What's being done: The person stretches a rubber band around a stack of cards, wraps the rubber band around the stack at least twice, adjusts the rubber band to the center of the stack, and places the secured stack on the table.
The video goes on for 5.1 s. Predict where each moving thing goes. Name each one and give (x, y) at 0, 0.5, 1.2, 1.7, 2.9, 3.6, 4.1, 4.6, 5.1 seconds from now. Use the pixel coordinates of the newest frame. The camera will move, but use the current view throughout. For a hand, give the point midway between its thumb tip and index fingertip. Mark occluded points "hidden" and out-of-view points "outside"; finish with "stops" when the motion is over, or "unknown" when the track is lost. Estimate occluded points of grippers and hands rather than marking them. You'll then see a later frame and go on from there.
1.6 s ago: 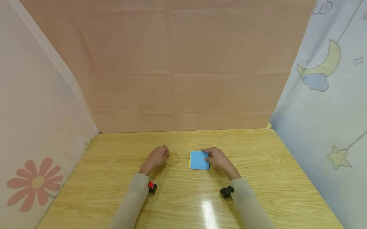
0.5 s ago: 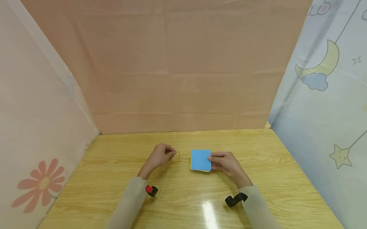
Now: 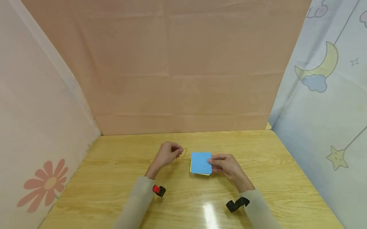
stack of blue cards: (201, 163) (199, 163) (197, 162) (199, 159) (203, 156) (205, 154) (205, 155) (204, 156) (202, 156)
yellow-brown rubber band: (183, 153) (187, 152) (188, 156) (192, 154) (196, 155) (198, 153) (201, 154) (199, 152) (194, 154)
left hand: (185, 152) (189, 151) (191, 155) (194, 160) (197, 173) (198, 172) (207, 174) (210, 167) (200, 167)
right hand: (211, 161) (209, 162) (207, 162) (209, 159) (213, 156) (216, 154) (215, 155) stops

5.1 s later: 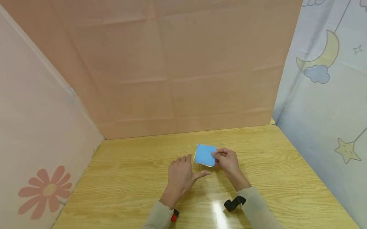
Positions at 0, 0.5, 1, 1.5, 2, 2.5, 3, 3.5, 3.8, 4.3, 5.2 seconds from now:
stack of blue cards: (205, 155) (206, 151) (203, 154) (199, 164) (199, 166) (197, 167) (196, 168) (198, 165) (197, 165) (199, 164) (201, 161)
yellow-brown rubber band: (196, 154) (199, 150) (196, 154) (190, 165) (190, 167) (189, 169) (189, 170) (190, 167) (190, 165) (191, 163) (194, 160)
left hand: (202, 166) (201, 166) (194, 162) (189, 165) (192, 160) (190, 162) (190, 161) (193, 159) (193, 157) (191, 159) (195, 168)
right hand: (216, 155) (217, 152) (214, 153) (207, 162) (207, 163) (206, 164) (205, 166) (206, 163) (207, 162) (210, 162) (212, 159)

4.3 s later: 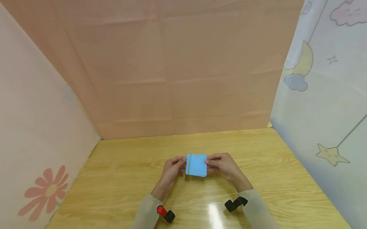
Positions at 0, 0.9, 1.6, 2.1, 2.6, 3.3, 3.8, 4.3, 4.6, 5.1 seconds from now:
left hand: (189, 160) (192, 169) (194, 171) (193, 173) (199, 173) (193, 168) (194, 170) (196, 171) stops

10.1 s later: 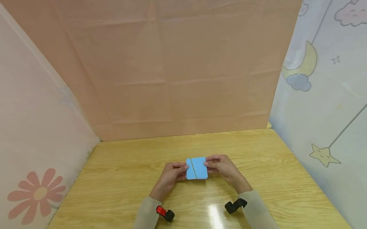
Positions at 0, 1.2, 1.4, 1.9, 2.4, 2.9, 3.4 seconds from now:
right hand: (208, 164) (196, 153) (193, 154) (188, 157) (187, 163) (188, 164) (192, 164)

